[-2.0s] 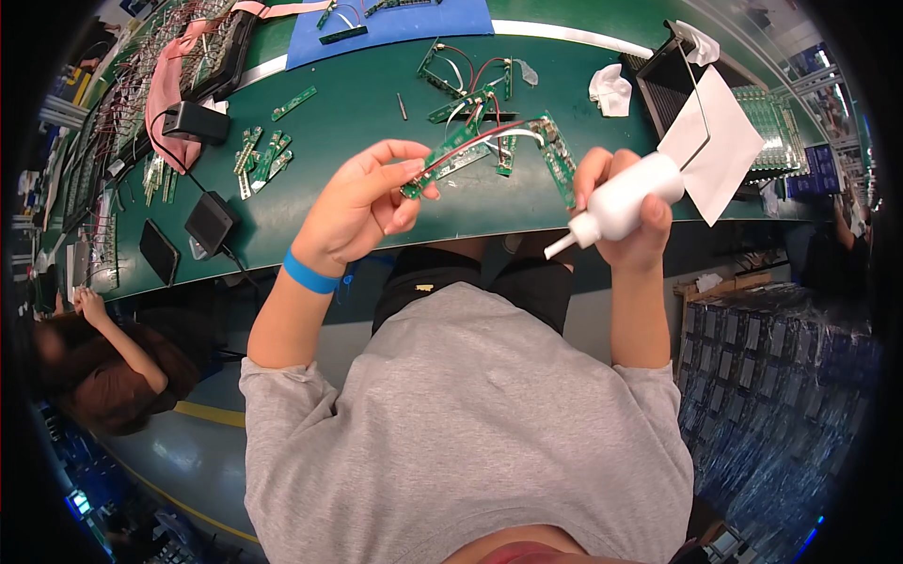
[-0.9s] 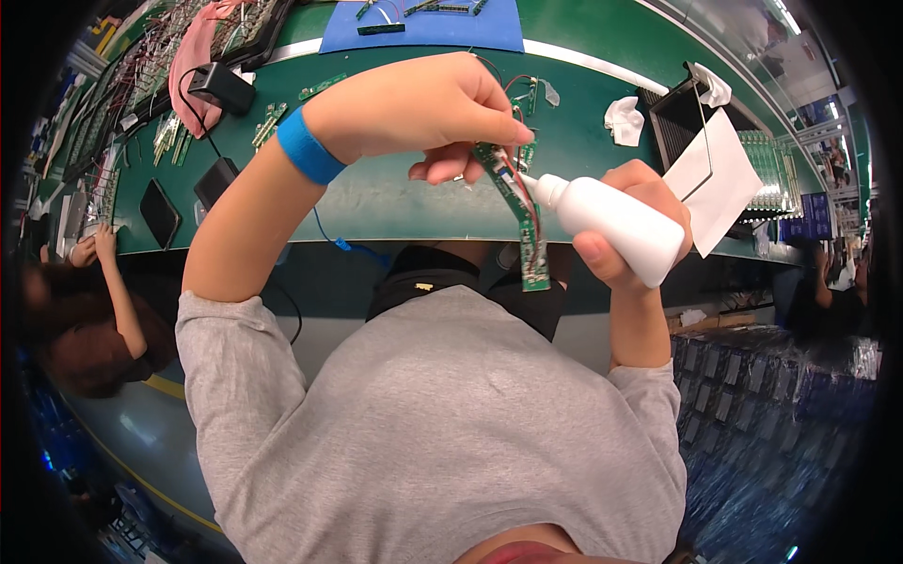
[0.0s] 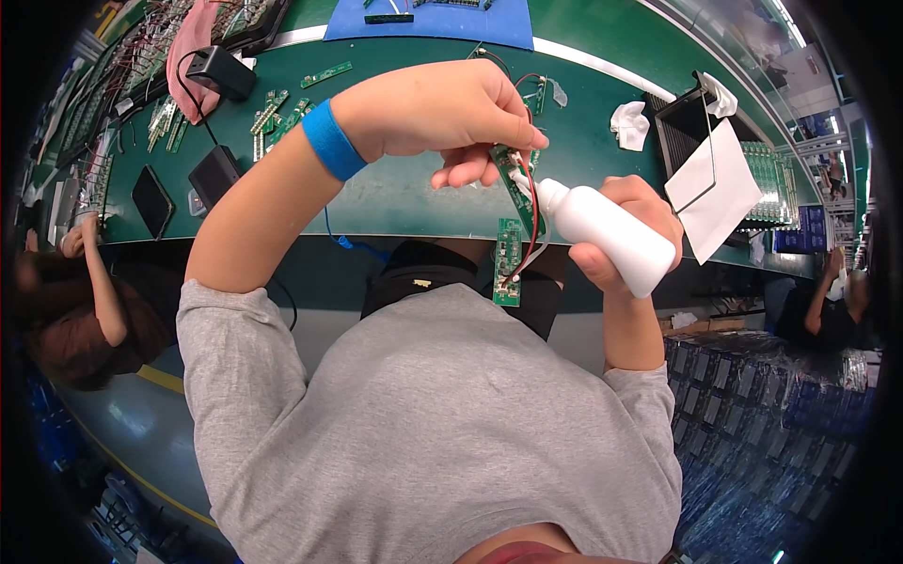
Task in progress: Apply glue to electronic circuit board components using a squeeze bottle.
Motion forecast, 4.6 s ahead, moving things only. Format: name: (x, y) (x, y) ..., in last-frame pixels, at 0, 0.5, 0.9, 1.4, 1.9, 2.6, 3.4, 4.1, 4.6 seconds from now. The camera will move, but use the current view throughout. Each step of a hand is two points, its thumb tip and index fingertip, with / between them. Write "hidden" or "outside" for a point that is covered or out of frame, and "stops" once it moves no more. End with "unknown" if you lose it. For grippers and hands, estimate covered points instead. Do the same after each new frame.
white squeeze glue bottle: (610, 235) (605, 238) (603, 241) (602, 238) (680, 224) (684, 254) (679, 258) (677, 267) (654, 255)
wired pair of green circuit boards: hidden hidden (516, 224) (515, 222) (502, 194) outside stops
right hand: (547, 249)/(589, 210) (545, 251)/(589, 215) (536, 252)/(586, 220) (536, 246)/(587, 220) (678, 227)/(673, 202) (692, 251)/(692, 244) (697, 263)/(682, 244) (698, 274)/(682, 243) (672, 260)/(653, 235)

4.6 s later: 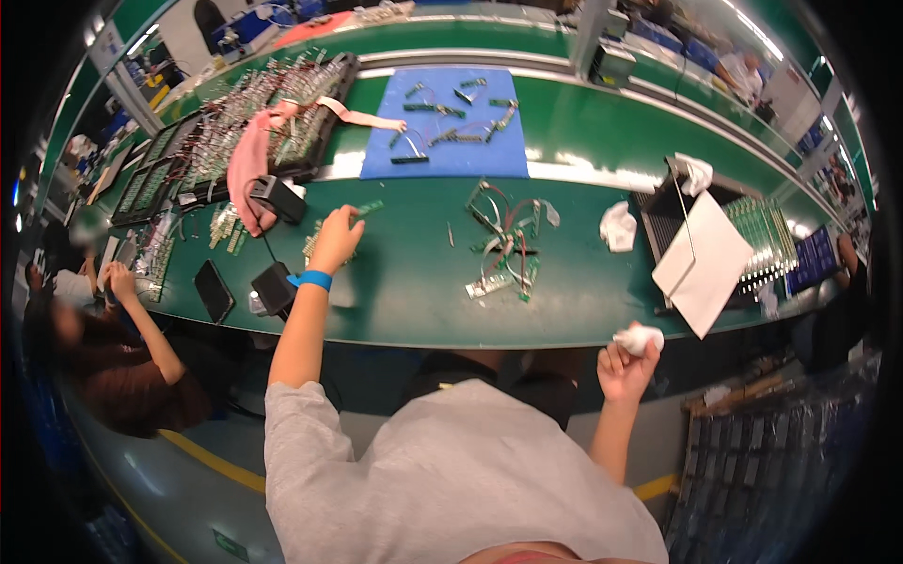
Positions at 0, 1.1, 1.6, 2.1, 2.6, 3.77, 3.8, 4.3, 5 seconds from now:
white squeeze glue bottle: (639, 340) (657, 356) (660, 364) (659, 363) (654, 360) (649, 351) (648, 351) (646, 343) (636, 360)
wired pair of green circuit boards: (485, 207) (489, 211) (503, 181) (515, 137) (496, 202) (501, 331) (503, 333) (498, 333) (505, 337)
left hand: (362, 222)/(355, 212) (494, 192)/(476, 193) (493, 168)/(487, 165) (506, 131)/(498, 123) (479, 185)/(480, 173) (500, 321)/(509, 314) (501, 324)/(510, 317) (509, 327)/(507, 318) (505, 333)/(512, 329)
right hand: (655, 340)/(636, 323) (648, 361)/(643, 341) (658, 373)/(657, 348) (669, 371)/(660, 344) (654, 376)/(655, 330) (666, 359)/(650, 339) (665, 360)/(648, 339) (661, 350)/(647, 311) (632, 381)/(636, 344)

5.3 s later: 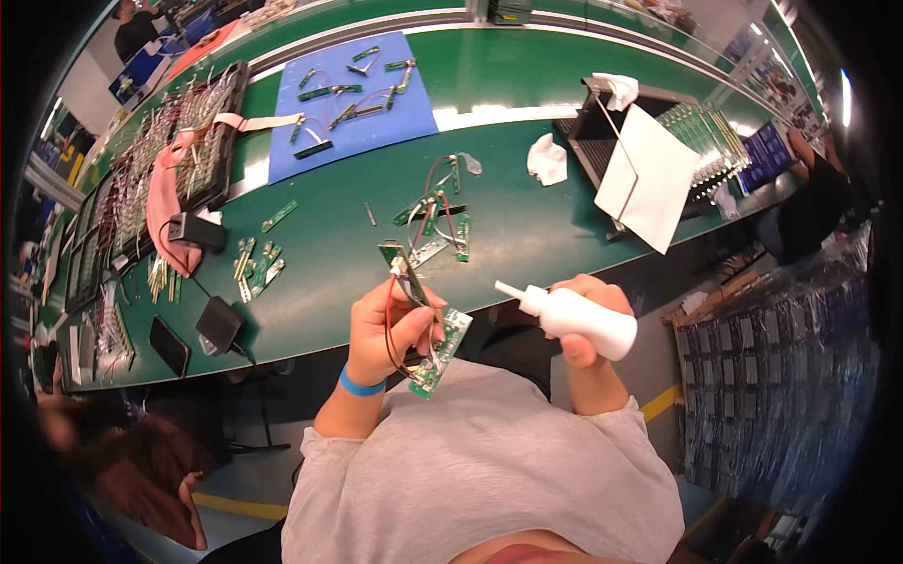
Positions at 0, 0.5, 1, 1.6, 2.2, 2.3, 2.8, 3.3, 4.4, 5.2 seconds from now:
white squeeze glue bottle: (583, 320) (562, 336) (547, 343) (532, 338) (523, 329) (523, 329) (520, 328) (522, 326) (557, 247) (575, 255)
wired pair of green circuit boards: (423, 319) (445, 323) (458, 308) (475, 310) (470, 303) (469, 304) (468, 303) (469, 301) (479, 319) (484, 316)
left hand: (427, 309)/(436, 300) (450, 311)/(455, 304) (457, 310)/(455, 298) (473, 310)/(464, 309) (470, 301)/(459, 302) (470, 301)/(459, 302) (469, 302)/(458, 303) (468, 301)/(457, 302) (489, 312)/(496, 320) (448, 291)/(456, 297)
right hand: (546, 340)/(553, 314) (525, 359)/(550, 332) (505, 359)/(534, 336) (488, 359)/(522, 327) (479, 350)/(514, 320) (479, 349)/(516, 319) (477, 346)/(513, 319) (478, 342)/(516, 316) (590, 225)/(541, 238) (606, 234)/(565, 258)

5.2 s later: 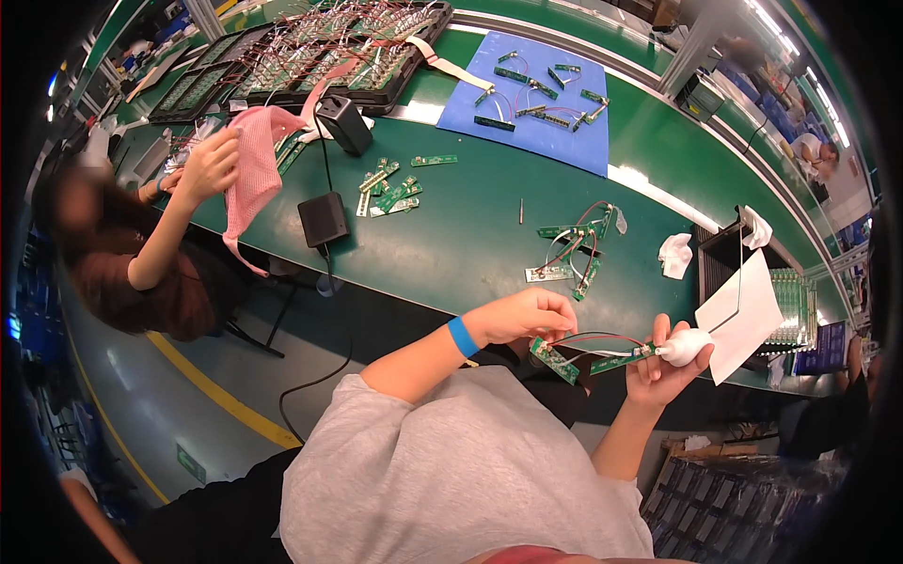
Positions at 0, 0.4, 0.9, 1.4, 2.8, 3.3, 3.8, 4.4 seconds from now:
white squeeze glue bottle: (684, 347) (682, 348) (660, 361) (655, 367) (680, 386) (682, 394) (674, 396) (637, 407)
wired pair of green circuit boards: (590, 355) (592, 360) (582, 315) (570, 328) (619, 344) (621, 350) (603, 357) (546, 360)
pink cloth with straps: (254, 166) (254, 166) (254, 166) (254, 166) (166, 63) (109, 152) (73, 264) (285, 356)
left hand: (571, 319)/(573, 327) (556, 347)/(554, 357) (538, 280)/(535, 283) (529, 292)/(531, 296) (116, 63)/(129, 48) unknown
right hand: (713, 344)/(677, 345) (713, 350)/(681, 332) (691, 367)/(652, 359) (689, 369)/(648, 366) (706, 391)/(679, 377) (706, 400)/(685, 373) (701, 400)/(676, 375) (675, 410)/(631, 397)

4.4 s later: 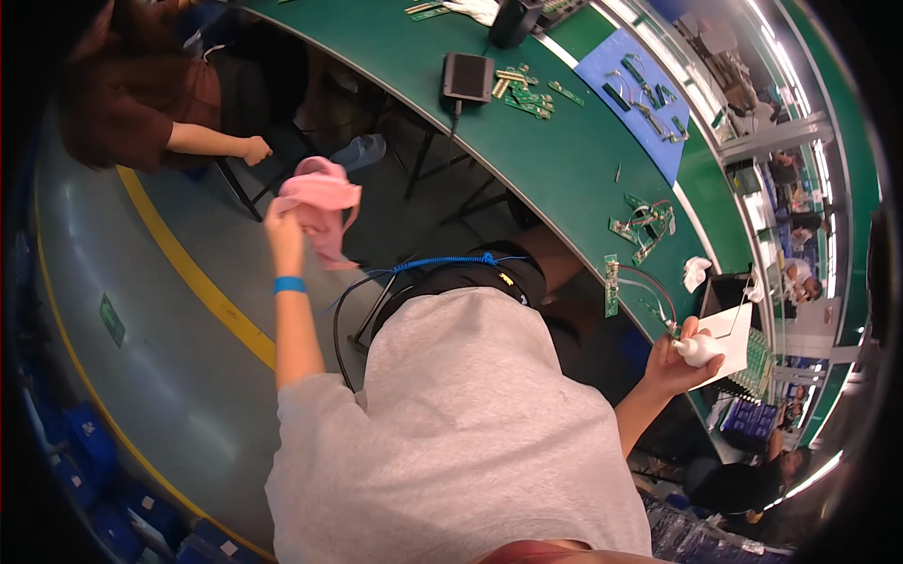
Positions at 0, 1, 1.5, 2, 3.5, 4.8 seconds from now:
white squeeze glue bottle: (698, 350) (703, 337) (706, 326) (705, 315) (690, 318) (748, 266)
wired pair of green circuit boards: (635, 292) (619, 280) (641, 278) (651, 277) (661, 241) (679, 226)
pink cloth with straps: (320, 202) (456, 171) hidden hidden hidden hidden
left hand: (290, 200)/(299, 199) (450, 167)/(459, 167) (510, 206)/(508, 203) (467, 204)/(466, 205) (633, 195)/(636, 194) (660, 196)/(681, 187)
right hand: (725, 358)/(698, 340) (728, 335)/(697, 340) (729, 327)/(701, 321) (723, 316)/(701, 313) (710, 329)/(675, 319) (742, 256)/(736, 250)

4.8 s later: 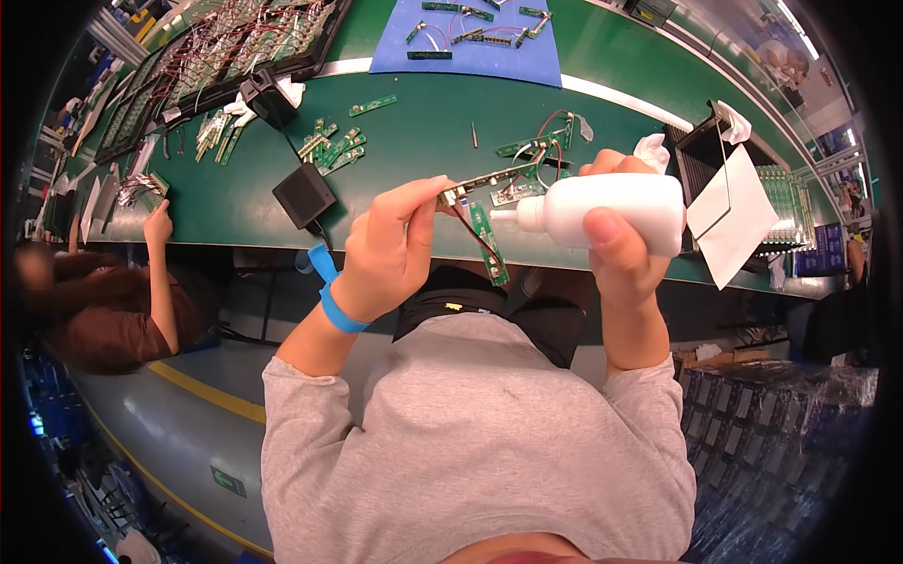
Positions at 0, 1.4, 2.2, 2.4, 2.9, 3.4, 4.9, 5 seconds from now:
white squeeze glue bottle: (610, 213) (563, 205) (547, 188) (573, 186) (665, 249) (674, 279) (700, 278) (680, 292)
wired pair of green circuit boards: (483, 214) (496, 209) (474, 206) (480, 197) (484, 122) (510, 55) (534, 60) (534, 60)
wired pair of green circuit boards: (522, 172) (522, 172) (522, 172) (522, 172) (522, 172) (522, 172) (522, 213) (551, 230)
left hand: (431, 202)/(439, 174) (458, 205)/(464, 186) (443, 202)/(449, 181) (444, 196)/(445, 177) (452, 93)/(452, 84) (493, 56)/(477, 51) (528, 186)/(532, 175) (548, 209)/(554, 194)
right hand: (578, 211)/(572, 200) (506, 210)/(536, 196) (503, 184)/(520, 179) (549, 177)/(554, 174) (680, 236)/(673, 231) (684, 271)/(680, 265) (705, 291)/(686, 256) (645, 301)/(656, 272)

